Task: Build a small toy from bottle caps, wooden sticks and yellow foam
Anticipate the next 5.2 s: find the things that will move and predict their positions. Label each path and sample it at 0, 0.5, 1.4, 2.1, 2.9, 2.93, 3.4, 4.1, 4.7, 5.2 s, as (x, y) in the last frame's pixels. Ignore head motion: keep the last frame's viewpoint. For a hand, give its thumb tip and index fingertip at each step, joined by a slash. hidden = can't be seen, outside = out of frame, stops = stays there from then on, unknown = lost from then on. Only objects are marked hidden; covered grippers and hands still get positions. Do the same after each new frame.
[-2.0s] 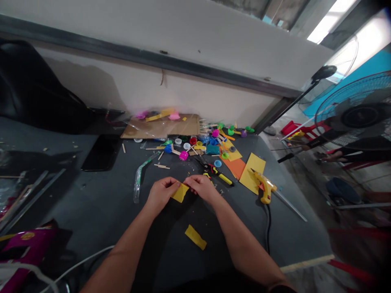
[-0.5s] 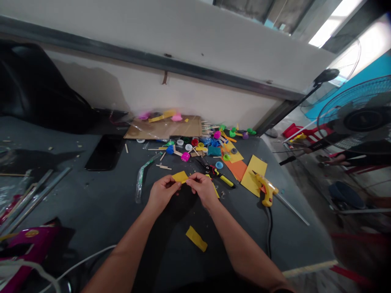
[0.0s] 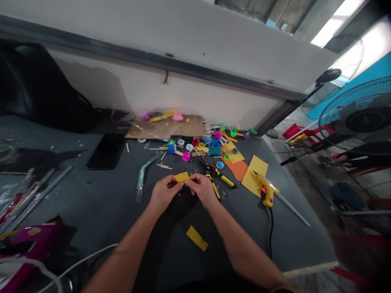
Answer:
small yellow foam piece on a thin stick: (181, 177) (181, 177) (181, 177) (185, 176) (182, 176) (182, 176) (180, 177) (184, 181) (187, 184) (188, 180)
yellow hot glue gun: (266, 186) (266, 186) (266, 186) (266, 186) (266, 186) (266, 186) (266, 186) (271, 188) (242, 181) (204, 173)
right hand: (186, 181)/(188, 183) (186, 180)/(188, 185) (185, 180)/(187, 184) (189, 177)/(191, 183) (188, 179)/(188, 179) (188, 179)/(188, 180) (199, 172)/(198, 167) (267, 195)/(269, 200) (228, 190)/(229, 182) (191, 183)/(193, 178)

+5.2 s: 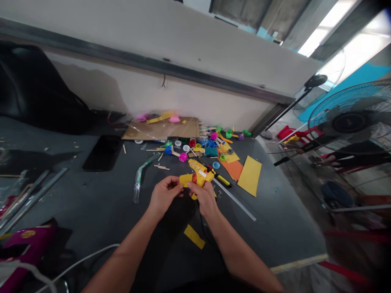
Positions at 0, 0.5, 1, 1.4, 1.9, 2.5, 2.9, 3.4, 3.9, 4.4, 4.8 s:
small yellow foam piece on a thin stick: (186, 180) (185, 179) (171, 170) stops
yellow hot glue gun: (201, 173) (204, 171) (197, 182) (189, 186) (189, 187) (190, 186) (191, 185) (193, 183) (195, 182) (192, 183) (190, 185)
left hand: (185, 185)/(182, 182) (183, 186)/(181, 188) (168, 175)/(167, 175) stops
right hand: (188, 182)/(191, 178) (189, 181)/(192, 176) (191, 187)/(189, 187) (183, 194)/(182, 198) stops

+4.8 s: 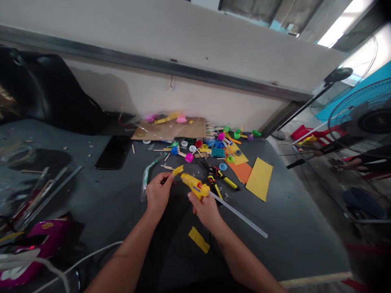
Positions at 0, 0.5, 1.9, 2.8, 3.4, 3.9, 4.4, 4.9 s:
yellow hot glue gun: (195, 186) hidden (196, 186) (208, 179) (281, 184) (271, 185) stops

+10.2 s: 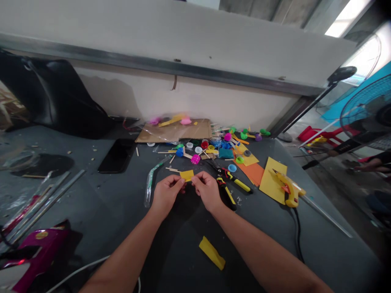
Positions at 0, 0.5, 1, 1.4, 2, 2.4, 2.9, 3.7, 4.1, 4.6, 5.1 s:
small yellow foam piece on a thin stick: (187, 175) (187, 175) (187, 175) (188, 176) (189, 177) (190, 176) (187, 174) (178, 169) (180, 170) (176, 174) (181, 172)
black and yellow snips: (224, 176) (224, 176) (224, 176) (224, 176) (224, 176) (224, 176) (224, 176) (224, 176) (224, 176) (228, 196) (206, 206)
left hand: (186, 179)/(186, 182) (185, 178)/(184, 179) (184, 177)/(184, 180) (184, 178)/(184, 180) (185, 178)/(184, 178) (188, 179)/(187, 179) (183, 176)/(183, 176) (175, 171)/(174, 173) (177, 173)/(174, 173) stops
right hand: (193, 177)/(194, 181) (199, 172)/(194, 177) (192, 178)/(193, 179) (191, 178)/(193, 181) (190, 180)/(193, 180) (191, 179)/(194, 182) (220, 171)/(218, 169) (304, 190)/(293, 196) (224, 192)/(236, 175) (230, 212)/(228, 196) (211, 225)/(210, 203)

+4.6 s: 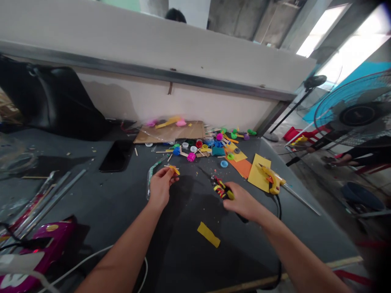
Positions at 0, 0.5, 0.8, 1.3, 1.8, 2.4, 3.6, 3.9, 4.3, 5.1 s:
small yellow foam piece on a thin stick: (175, 170) (179, 167) (181, 169) (180, 171) (181, 171) (181, 172) (183, 173) stops
black and yellow snips: (221, 187) (202, 196) (202, 195) (201, 194) (201, 194) (201, 194) (201, 193) (201, 192) (202, 193) (213, 181)
left hand: (175, 168)/(175, 168) (176, 169)/(174, 169) (177, 169)/(175, 170) (177, 170)/(176, 171) (179, 171)/(177, 172) (179, 171)/(178, 172) stops
right hand: (223, 200)/(221, 188) (207, 212)/(205, 194) (206, 211)/(204, 194) (206, 210)/(205, 193) (206, 210)/(205, 194) (205, 209)/(204, 195) (206, 208)/(205, 195) (207, 207)/(204, 194) (207, 207)/(205, 196) (215, 194)/(220, 179)

